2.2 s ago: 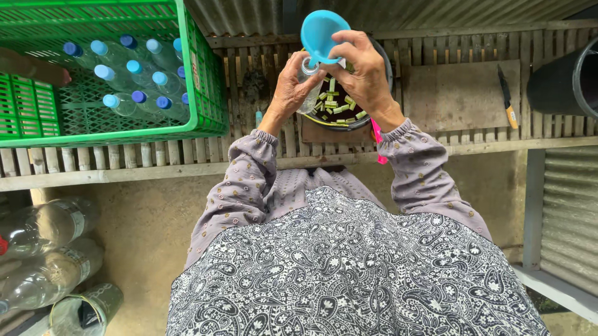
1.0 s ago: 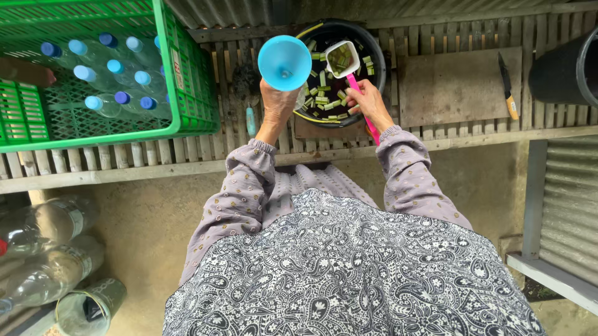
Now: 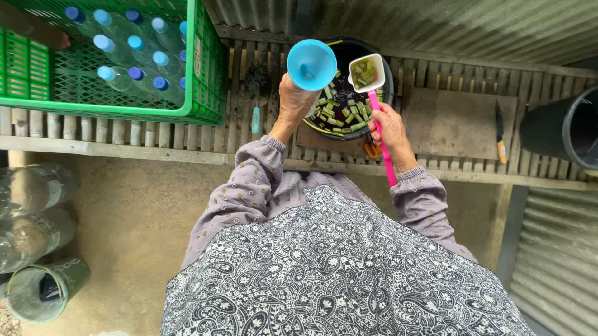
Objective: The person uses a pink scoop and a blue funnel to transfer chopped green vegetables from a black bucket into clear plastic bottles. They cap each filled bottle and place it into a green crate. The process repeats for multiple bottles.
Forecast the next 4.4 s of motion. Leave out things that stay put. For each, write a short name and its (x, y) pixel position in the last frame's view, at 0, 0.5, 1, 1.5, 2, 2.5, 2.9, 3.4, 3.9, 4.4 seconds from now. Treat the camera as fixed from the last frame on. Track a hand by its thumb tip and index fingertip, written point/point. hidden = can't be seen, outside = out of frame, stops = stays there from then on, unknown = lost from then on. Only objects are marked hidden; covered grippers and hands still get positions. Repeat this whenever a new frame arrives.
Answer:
blue plastic funnel: (311, 64) (313, 66) (316, 68) (328, 73) (336, 68) (333, 65) stops
white scoop with pink handle: (369, 82) (362, 85) (365, 84) (392, 70) (372, 45) (362, 44) stops
left hand: (324, 77)/(316, 72) (328, 82)/(319, 74) (329, 85)/(317, 76) (341, 91)/(330, 77) (346, 84)/(333, 70) (346, 77)/(333, 67) stops
right hand: (375, 110)/(369, 104) (363, 110)/(365, 105) (364, 110)/(367, 103) (393, 111)/(388, 97) (381, 108)/(381, 85) (371, 108)/(373, 82) (368, 108)/(373, 81) (371, 110)/(376, 83) stops

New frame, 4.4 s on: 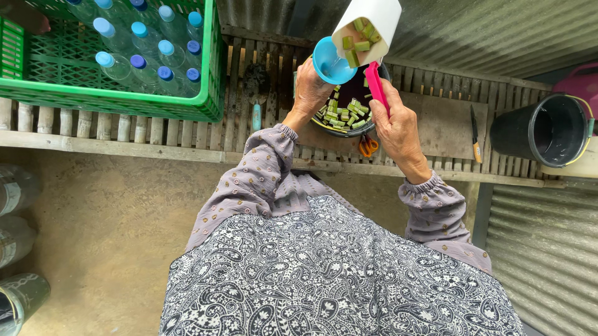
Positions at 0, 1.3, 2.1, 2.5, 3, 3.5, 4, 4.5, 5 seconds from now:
blue plastic funnel: (333, 63) (332, 64) (331, 65) (331, 69) (333, 62) (325, 61) (324, 64) (312, 61) (306, 65)
white scoop with pink handle: (368, 42) (367, 44) (364, 45) (358, 49) (382, 49) (385, 54) (361, 46) (374, 51) (348, 81)
left hand: (344, 77)/(334, 67) (345, 77)/(334, 68) (343, 77)/(334, 68) (347, 78)/(339, 69) (341, 80)/(332, 67) (335, 78)/(326, 68) (337, 78)/(326, 66) (324, 76)/(310, 66) (318, 82)/(309, 69)
right hand: (372, 102)/(378, 78) (370, 104)/(379, 79) (367, 106)/(377, 79) (365, 111)/(371, 84) (383, 102)/(383, 81) (387, 113)/(389, 90) (374, 109)/(376, 83) (380, 95)/(379, 77) (355, 108)/(355, 105)

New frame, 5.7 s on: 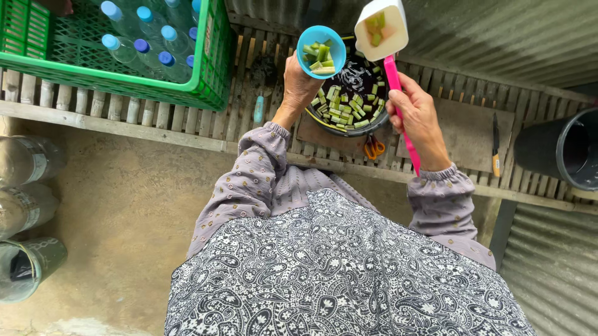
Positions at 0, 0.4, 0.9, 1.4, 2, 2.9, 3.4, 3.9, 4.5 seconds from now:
white scoop with pink handle: (384, 43) (358, 29) (348, 34) (347, 34) (348, 34) stops
right hand: (392, 92)/(389, 73) (374, 91)/(375, 63) (365, 94)/(368, 65) (364, 93)/(369, 64) (365, 96)/(369, 66) (368, 95)/(372, 66) stops

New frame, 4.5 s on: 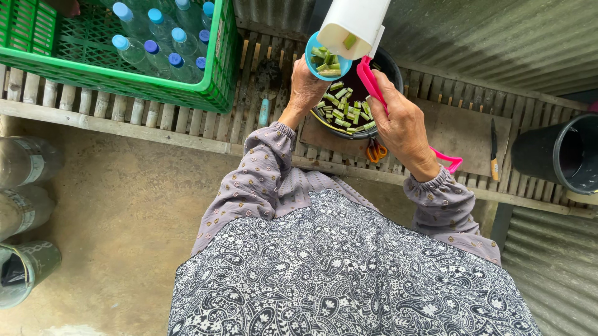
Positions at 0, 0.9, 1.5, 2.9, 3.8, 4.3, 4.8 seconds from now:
blue plastic funnel: (326, 60) (323, 59) (316, 60) (336, 64) stops
white scoop with pink handle: (356, 37) (352, 42) (345, 75) (374, 48) (368, 49) stops
left hand: (340, 70)/(332, 59) (339, 70)/(330, 58) (328, 75)/(323, 67) (344, 78)/(335, 67) stops
right hand: (370, 98)/(377, 69) (366, 101)/(373, 76) (350, 103)/(352, 100) (384, 106)/(386, 81) (373, 107)/(382, 83) stops

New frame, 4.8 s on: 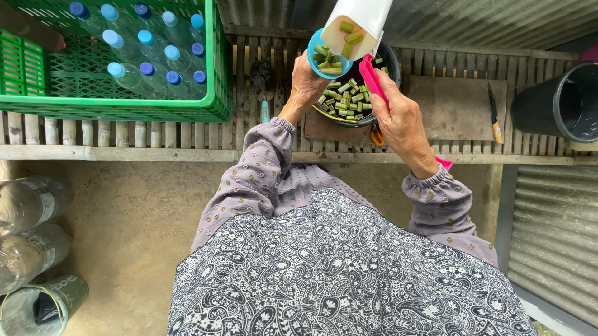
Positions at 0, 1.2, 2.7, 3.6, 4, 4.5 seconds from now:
blue plastic funnel: (328, 57) (328, 57) (326, 59) (320, 54) (305, 60) (304, 61)
white scoop with pink handle: (358, 36) (360, 35) (354, 38) (375, 41) (351, 67) (347, 70)
left hand: (340, 68)/(332, 58) (339, 68)/(329, 56) (340, 67)/(331, 58) (333, 67)/(327, 60) (320, 75)/(303, 56) (319, 75)/(302, 60)
right hand: (372, 95)/(379, 69) (373, 95)/(379, 68) (368, 96)/(375, 66) (386, 89)/(385, 67) (358, 94)/(360, 90) (354, 94)/(354, 90)

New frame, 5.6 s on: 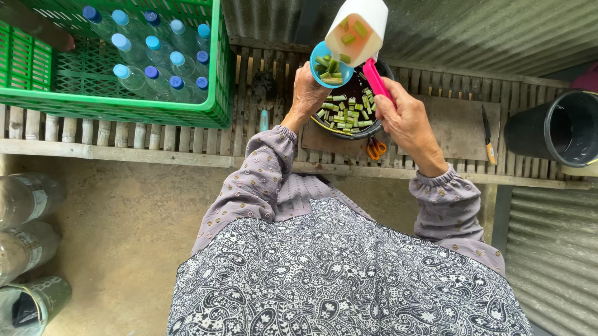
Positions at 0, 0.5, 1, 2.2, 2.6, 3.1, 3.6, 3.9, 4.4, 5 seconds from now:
white scoop with pink handle: (360, 43) (355, 42) (356, 42) (358, 42) (360, 43) (358, 44) (355, 45) (355, 46) (355, 47) (367, 58)
right hand: (377, 98)/(374, 80) (370, 98)/(372, 88) (371, 98)/(373, 86) (372, 99)/(375, 88) (372, 101)/(377, 87) (372, 101)/(377, 88) (369, 103)/(374, 89) (368, 103)/(374, 89) (368, 104)/(374, 90) (381, 102)/(377, 96)

